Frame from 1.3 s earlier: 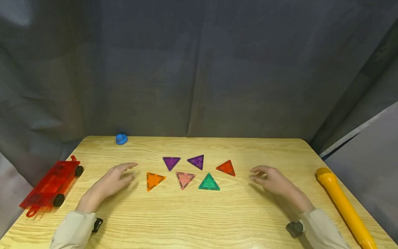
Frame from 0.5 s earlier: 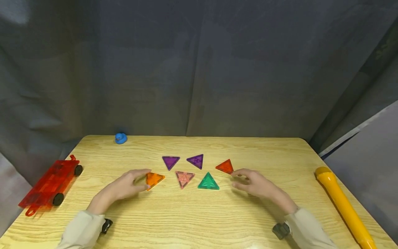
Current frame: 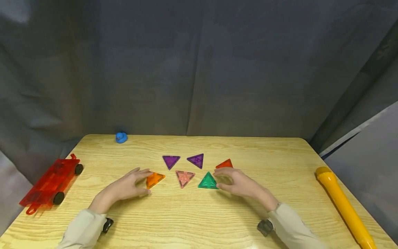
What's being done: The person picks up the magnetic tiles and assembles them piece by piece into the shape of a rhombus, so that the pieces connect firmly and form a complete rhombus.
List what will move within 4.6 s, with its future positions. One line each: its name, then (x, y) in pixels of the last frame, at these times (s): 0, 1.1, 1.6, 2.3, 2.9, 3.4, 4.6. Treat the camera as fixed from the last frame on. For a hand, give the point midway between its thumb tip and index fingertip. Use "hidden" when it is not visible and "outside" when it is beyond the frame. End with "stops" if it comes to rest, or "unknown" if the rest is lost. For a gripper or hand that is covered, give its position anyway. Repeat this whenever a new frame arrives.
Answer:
orange triangular magnetic tile: (154, 179) (154, 179) (154, 181) (155, 184) (155, 186) (155, 190) (155, 190)
pink triangular magnetic tile: (184, 178) (184, 178) (182, 180) (181, 188) (180, 193) (183, 199) (184, 200)
right hand: (220, 178) (195, 182) (195, 185) (194, 194) (193, 200) (197, 204) (188, 199)

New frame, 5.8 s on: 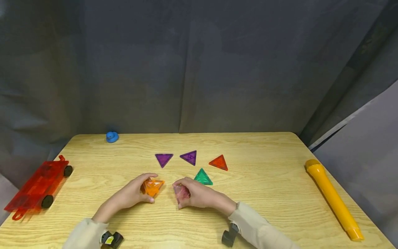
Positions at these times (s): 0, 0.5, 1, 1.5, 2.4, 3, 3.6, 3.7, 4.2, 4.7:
orange triangular magnetic tile: (153, 187) (158, 190) (162, 192) (164, 193) (160, 196) (158, 199) stops
pink triangular magnetic tile: (181, 194) (180, 193) (178, 193) (177, 194) (175, 198) (172, 202) stops
left hand: (164, 186) (169, 190) (172, 191) (174, 192) (173, 194) (170, 197) stops
right hand: (181, 193) (183, 188) (181, 189) (180, 189) (182, 193) (181, 198) (180, 199) (180, 199) (179, 199) (178, 185)

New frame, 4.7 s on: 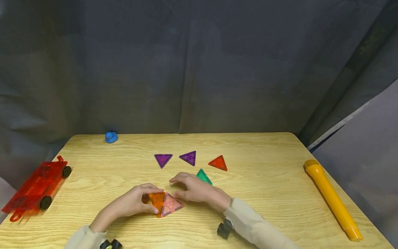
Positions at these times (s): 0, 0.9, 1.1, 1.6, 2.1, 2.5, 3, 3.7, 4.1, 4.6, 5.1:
purple triangular magnetic tile: (163, 160) (163, 160) (163, 160) (163, 159) (165, 162) (166, 166) (168, 172) (170, 179) stops
right hand: (178, 185) (172, 170) (172, 168) (171, 166) (172, 169) (174, 174) (175, 179) (180, 185) (179, 177) stops

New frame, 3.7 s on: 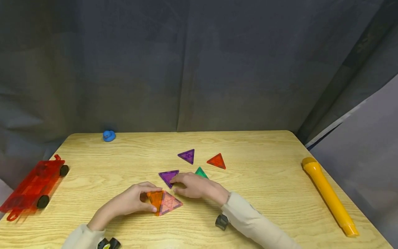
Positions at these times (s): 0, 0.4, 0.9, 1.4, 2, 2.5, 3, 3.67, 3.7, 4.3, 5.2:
purple triangular magnetic tile: (169, 178) (169, 178) (169, 177) (171, 177) (172, 179) (176, 187) (176, 190) (173, 191) (173, 191) (170, 194) (169, 194)
right hand: (178, 183) (178, 175) (175, 176) (176, 177) (178, 178) (179, 179) (179, 184) (177, 191) (177, 191) (174, 194) (173, 193)

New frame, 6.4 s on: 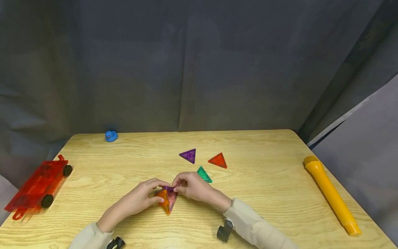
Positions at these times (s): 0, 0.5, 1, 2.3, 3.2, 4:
orange triangular magnetic tile: (164, 201) (164, 201) (158, 197) (152, 193) (152, 192) (150, 190)
pink triangular magnetic tile: (172, 199) (171, 197) (165, 193) (160, 190) (160, 189) hidden
purple triangular magnetic tile: (169, 189) (168, 189) (163, 185) (158, 182) stops
green triangular magnetic tile: (203, 175) (203, 175) (200, 177) (200, 184) hidden (200, 196)
left hand: (175, 191) (174, 190) (168, 186) (162, 181) (161, 180) (187, 188)
right hand: (180, 188) (185, 184) (203, 180) (210, 191) unknown

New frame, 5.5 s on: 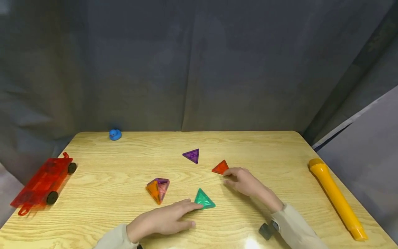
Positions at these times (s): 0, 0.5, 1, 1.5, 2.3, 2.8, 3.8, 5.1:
green triangular magnetic tile: (203, 201) (203, 201) (204, 201) (203, 201) (199, 195) stops
red triangular magnetic tile: (221, 168) (222, 171) (222, 171) (222, 171) (224, 177) (216, 185) (211, 188) (211, 193)
left hand: (206, 211) (209, 197) (208, 193) (209, 196) (205, 189) stops
right hand: (229, 177) (230, 170) (228, 165) (228, 168) (229, 172) (224, 179) (219, 182) (216, 191)

